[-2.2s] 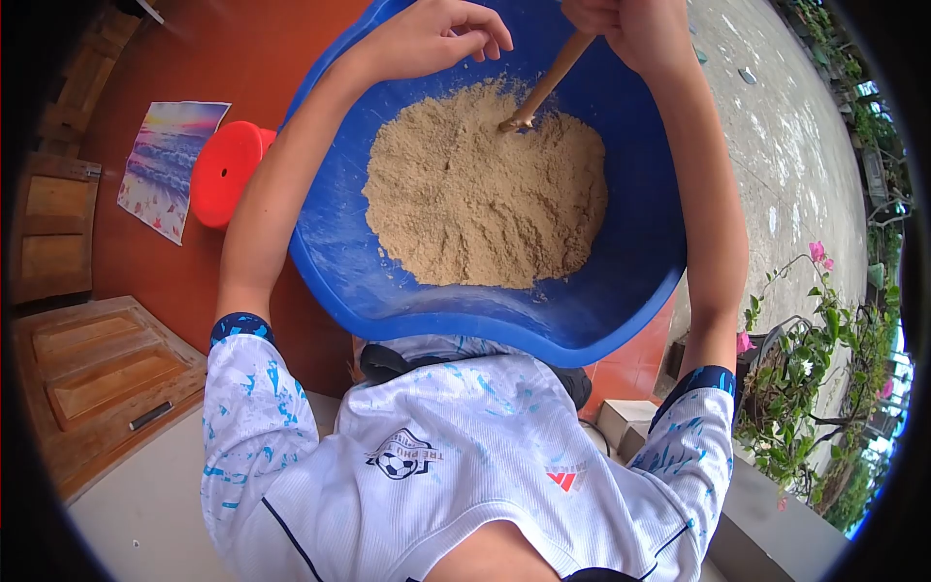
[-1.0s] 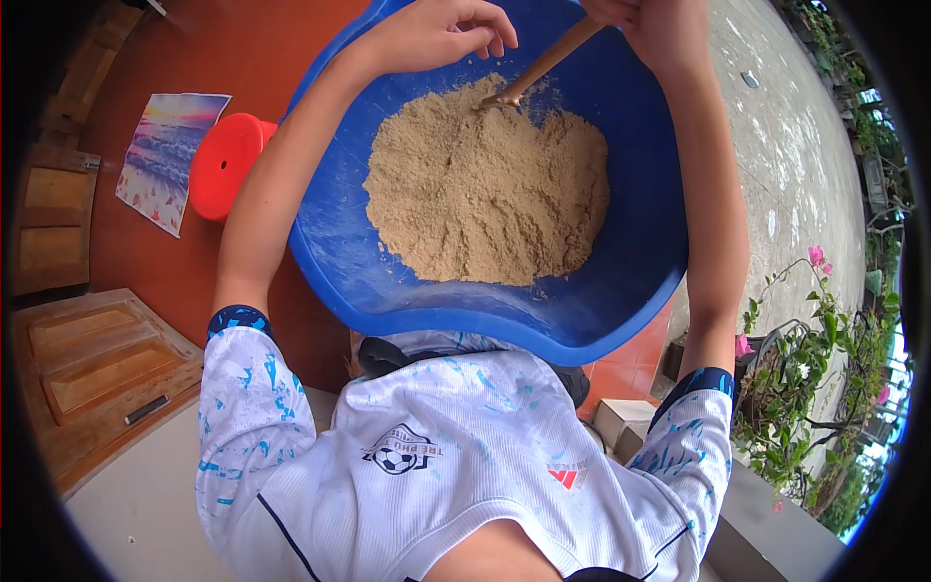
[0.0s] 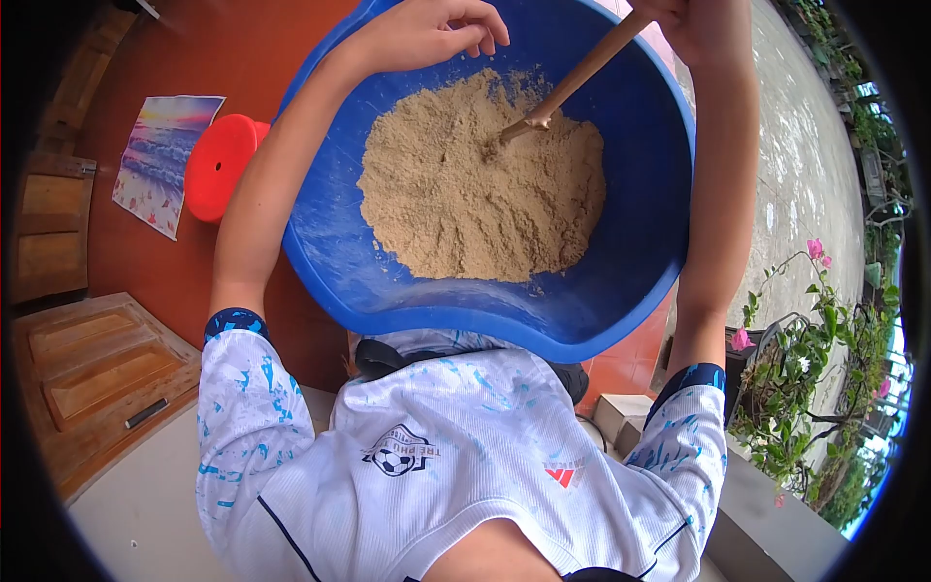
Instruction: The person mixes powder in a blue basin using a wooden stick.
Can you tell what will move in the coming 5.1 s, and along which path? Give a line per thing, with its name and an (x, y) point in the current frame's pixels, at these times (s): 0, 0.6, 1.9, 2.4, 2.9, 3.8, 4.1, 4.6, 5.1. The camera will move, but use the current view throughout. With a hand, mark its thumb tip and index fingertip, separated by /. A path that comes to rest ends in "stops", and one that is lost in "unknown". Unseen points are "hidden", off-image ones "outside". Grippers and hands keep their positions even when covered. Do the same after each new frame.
wooden stirring stick: (594, 61) (613, 45) (642, 51) (619, 59) (599, 46) (606, 44) (666, 60) (644, 55) (641, 79)
left hand: (482, 34)/(502, 42) (481, 32)/(499, 42) (473, 31)/(487, 39) (473, 35)/(488, 43) (476, 37)/(492, 45) (485, 47)/(503, 57) (482, 49)/(500, 60) (485, 59)/(500, 69) (490, 61)/(503, 71)

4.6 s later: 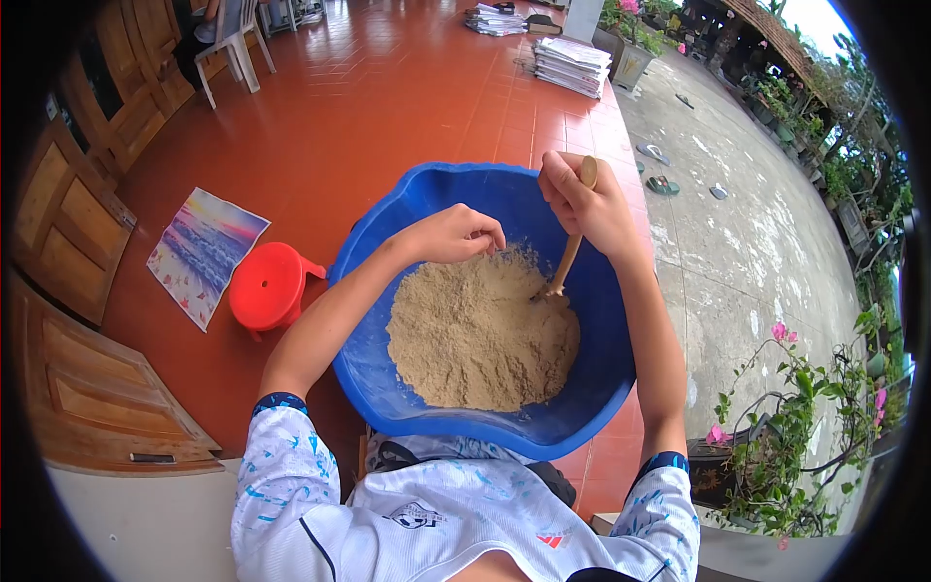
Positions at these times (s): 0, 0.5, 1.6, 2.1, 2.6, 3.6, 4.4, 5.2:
wooden stirring stick: (573, 242) (576, 254) (559, 245) (491, 271) (490, 280) (480, 269) (506, 270) (506, 273)
left hand: (487, 241)/(497, 249) (490, 244)/(498, 250) (490, 246)/(500, 252) (481, 315)/(486, 315) (531, 310)/(541, 320) (471, 307)/(482, 320) (491, 318)/(511, 339) (501, 331)/(511, 343)
right hand: (549, 151)/(559, 202) (537, 156)/(554, 201) (530, 157)/(533, 202) (497, 198)/(493, 245) (450, 252)/(473, 277) (469, 210)/(474, 250) (494, 181)/(502, 225) (486, 183)/(495, 229)

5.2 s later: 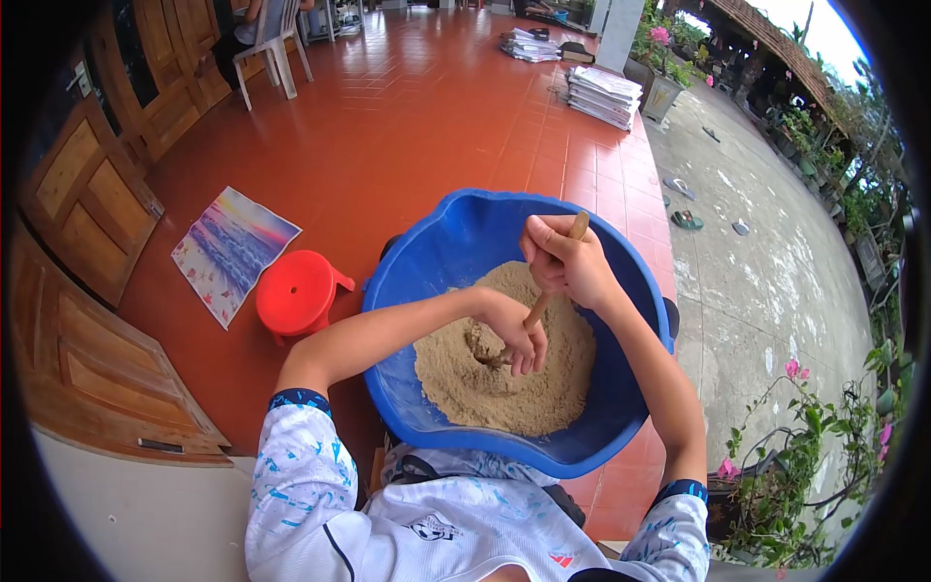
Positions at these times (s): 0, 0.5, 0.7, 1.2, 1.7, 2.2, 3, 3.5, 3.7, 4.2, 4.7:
wooden stirring stick: (541, 301) (527, 291) (542, 309) (537, 282) (531, 295) (565, 278) (522, 302) (527, 286) (523, 295) (514, 291) (519, 310)
left hand: (529, 357)/(537, 368) (532, 324)/(532, 327) (536, 358)/(531, 363) (553, 301)/(547, 311) (546, 330)/(548, 321) (524, 289)/(522, 281) (512, 313)/(502, 305) (499, 317)/(485, 305) (504, 337)/(494, 329) (559, 324)/(552, 323) (498, 354)/(490, 354)
right hand: (533, 215)/(537, 259) (519, 235)/(524, 274) (529, 223)/(536, 271) (531, 227)/(530, 265) (526, 218)/(526, 269) (531, 221)/(537, 265) (503, 292)/(521, 306) (542, 231)/(530, 273) (530, 237)/(520, 280) (493, 277)/(511, 296) (508, 250)/(512, 288)

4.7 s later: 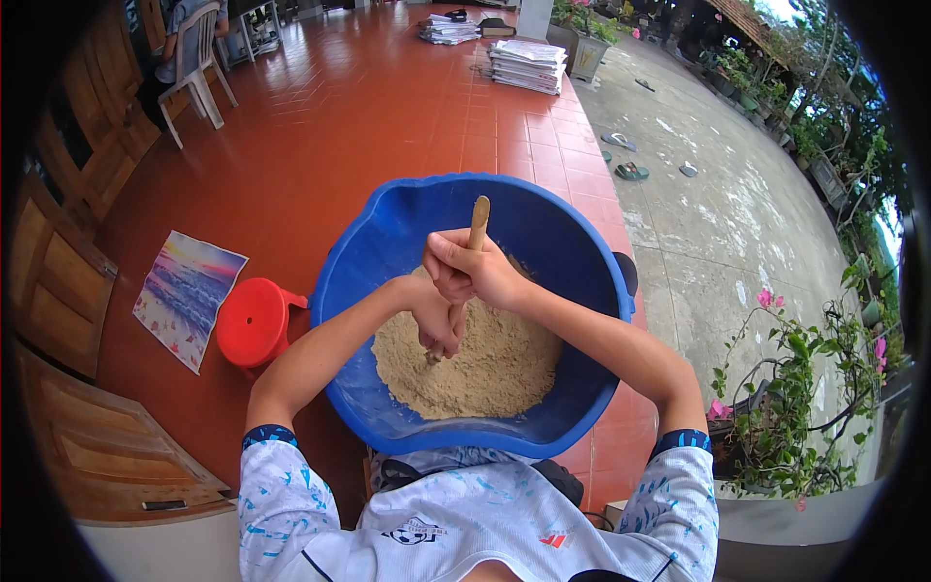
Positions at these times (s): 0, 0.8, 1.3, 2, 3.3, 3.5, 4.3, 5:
wooden stirring stick: (460, 295) (457, 278) (500, 289) (496, 291) (488, 288) (477, 291) (482, 289) (457, 270)
left hand: (453, 342)/(446, 344) (446, 305)/(441, 302) (521, 334)/(515, 335) (522, 332)/(509, 337) (498, 334)/(482, 334) (489, 316)/(473, 311) (495, 326)/(474, 325) (456, 293)/(448, 290)
right hand: (430, 239)/(443, 277) (430, 238)/(437, 266) (442, 214)/(456, 255) (440, 214)/(450, 253) (445, 219)/(451, 263) (436, 233)/(445, 269) (442, 226)/(449, 270) (431, 237)/(434, 257)

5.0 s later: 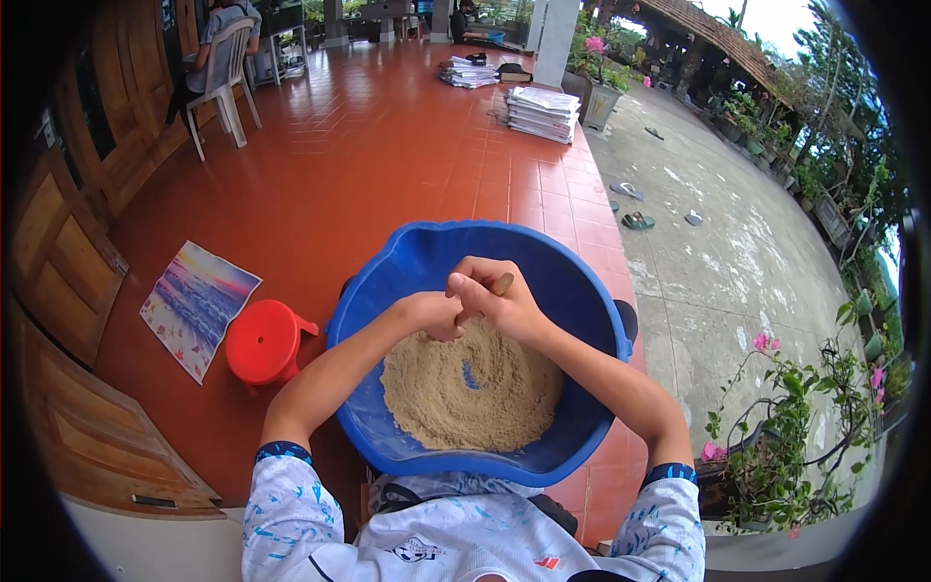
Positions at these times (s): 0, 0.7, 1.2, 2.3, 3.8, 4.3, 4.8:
wooden stirring stick: (468, 310) (492, 316) (467, 318) (470, 335) (479, 321) (482, 317) (469, 316)
left hand: (465, 332)/(458, 329) (519, 356)/(508, 354) (453, 370)/(447, 369) (473, 343)/(457, 337) (474, 362)/(458, 373) (529, 344)/(526, 349) (464, 339)/(449, 341)
right hand: (450, 278)/(451, 296) (451, 273)/(453, 297) (462, 248)/(456, 281) (437, 321)/(444, 329) (470, 249)/(465, 279) (445, 290)/(450, 301) (455, 264)/(453, 291)

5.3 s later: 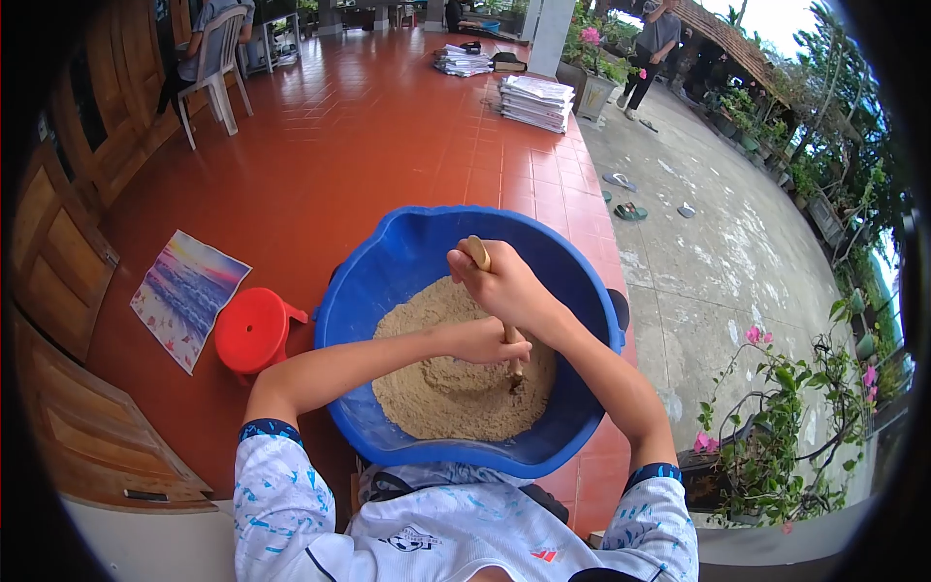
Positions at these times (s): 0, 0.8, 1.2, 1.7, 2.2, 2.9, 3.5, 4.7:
wooden stirring stick: (503, 313) (470, 317) (479, 311) (459, 314) (484, 314) (468, 310) (449, 321) (492, 314)
left hand: (528, 350)/(522, 360) (469, 369)/(457, 382) (512, 344)/(503, 347) (448, 351)/(434, 357) (512, 348)/(500, 355) (460, 353)/(446, 361) (488, 322)/(480, 325) (499, 361)/(484, 375)
right hand: (447, 259)/(460, 283) (446, 243)/(449, 279) (435, 292)/(441, 304) (443, 250)/(442, 282) (436, 288)/(446, 306) (448, 250)/(452, 285) (427, 310)/(432, 319) (460, 240)/(465, 272)

